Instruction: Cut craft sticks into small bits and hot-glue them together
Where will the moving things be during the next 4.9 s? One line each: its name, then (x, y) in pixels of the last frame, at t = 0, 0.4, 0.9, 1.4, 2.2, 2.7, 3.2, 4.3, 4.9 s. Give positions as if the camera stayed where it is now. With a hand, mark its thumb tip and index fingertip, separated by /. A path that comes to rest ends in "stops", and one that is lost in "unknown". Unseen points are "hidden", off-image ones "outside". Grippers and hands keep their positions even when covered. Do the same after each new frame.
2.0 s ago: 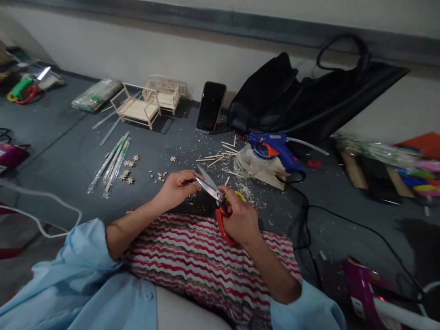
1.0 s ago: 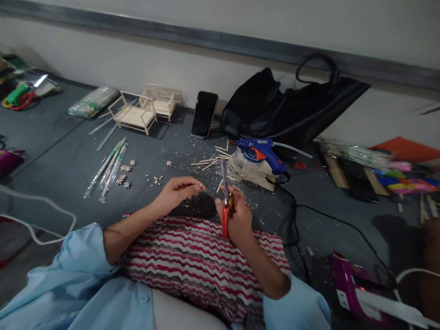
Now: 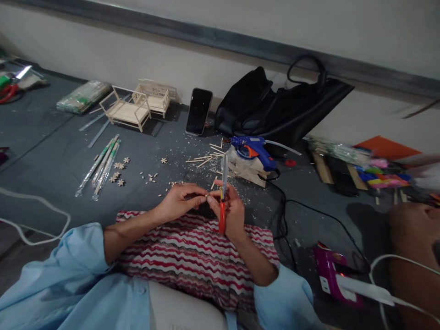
red and yellow handled scissors: (223, 195) (224, 195) (214, 198) (211, 196) (211, 196) (208, 195) (208, 198) (215, 195) (209, 194)
small craft stick bit: (207, 196) (200, 186) (194, 182) (184, 174) (186, 168) (185, 182) (187, 184) hidden hidden
left hand: (206, 198)/(209, 197) (200, 186)/(199, 184) (194, 178)/(192, 178) (187, 173)/(186, 172) (185, 169)/(187, 165) (195, 182)/(192, 182) (197, 182)/(194, 185) (191, 197)/(191, 201) (191, 178)/(191, 175)
right hand: (208, 196)/(214, 182) (212, 195)/(215, 183) (208, 198)/(209, 186) (206, 198)/(209, 185) (205, 197)/(210, 180) (206, 199)/(206, 179) (205, 201)/(204, 183) (216, 198)/(212, 184) (211, 202)/(208, 182)

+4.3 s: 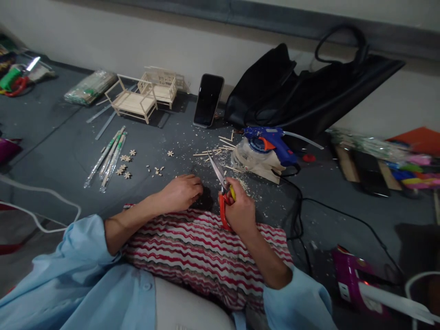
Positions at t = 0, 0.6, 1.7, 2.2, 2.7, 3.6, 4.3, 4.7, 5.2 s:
left hand: (199, 193)/(199, 196) (200, 173)/(199, 170) (202, 182)/(203, 179) (206, 180)/(205, 180) (208, 185)/(206, 188) (203, 174)/(202, 185) (203, 180)/(202, 191) stops
right hand: (225, 194)/(222, 179) (220, 198)/(217, 177) (220, 195)/(218, 174) (221, 199)/(218, 181) (219, 199)/(214, 178) (223, 198)/(218, 179) (223, 199)/(216, 177) (223, 199)/(217, 176) (223, 203)/(216, 180)

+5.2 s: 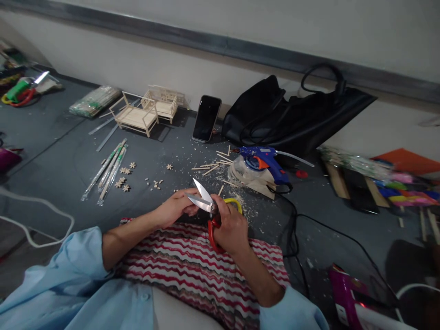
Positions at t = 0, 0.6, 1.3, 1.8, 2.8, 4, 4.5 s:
small craft stick bit: hidden hidden hidden (196, 191) (192, 196) (189, 194) (179, 172)
left hand: (202, 198)/(197, 206) (202, 197)/(197, 205) (201, 195)/(195, 204) (196, 189)/(193, 200) (192, 205)/(196, 204) (195, 201)/(194, 203) (176, 174)/(176, 180)

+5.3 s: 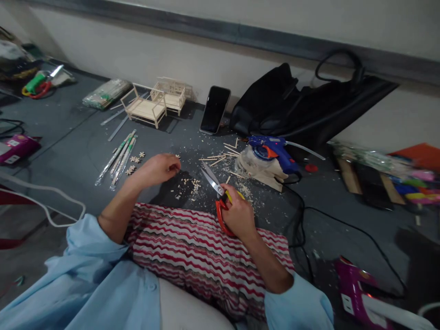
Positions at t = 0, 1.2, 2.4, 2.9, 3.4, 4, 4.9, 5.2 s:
left hand: (174, 168)/(178, 171) (192, 199)/(194, 201) (204, 182)/(198, 171) (205, 188)/(200, 167) (206, 179)/(198, 165) (205, 180)/(202, 168) (210, 183)/(208, 184) (210, 184)/(207, 188)

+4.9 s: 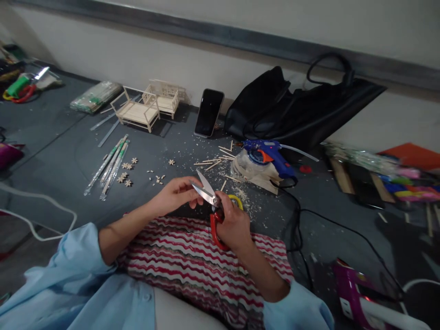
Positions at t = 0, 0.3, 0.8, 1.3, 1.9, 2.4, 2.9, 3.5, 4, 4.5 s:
red and yellow handled scissors: (216, 204) (214, 203) (213, 203) (216, 202) (216, 201) (214, 203) (213, 204) (227, 200) (219, 203) (215, 203)
small craft stick bit: hidden hidden hidden (204, 197) hidden hidden hidden (202, 189) (198, 184) (194, 188)
left hand: (204, 190)/(203, 190) (205, 191)/(202, 194) (205, 195)/(203, 196) (207, 195)/(206, 201) (201, 184)/(199, 196) (200, 187)/(198, 198) (201, 190)/(197, 199) (201, 188)/(202, 197) (201, 184)/(200, 189) (200, 189)/(200, 191)
right hand: (218, 212)/(214, 192) (217, 212)/(213, 192) (215, 214)/(213, 194) (219, 209)/(215, 193) (219, 209)/(213, 191) (217, 213)/(212, 191) (216, 215)/(211, 195) (227, 206)/(223, 191) (221, 212)/(214, 194) (218, 212)/(212, 193)

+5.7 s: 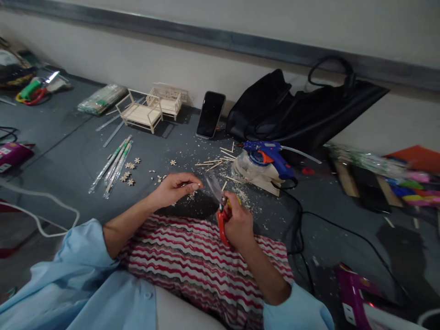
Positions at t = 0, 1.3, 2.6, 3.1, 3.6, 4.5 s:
left hand: (201, 185)/(201, 188) (190, 189)/(191, 191) (191, 193)/(189, 194) (198, 184)/(195, 183) stops

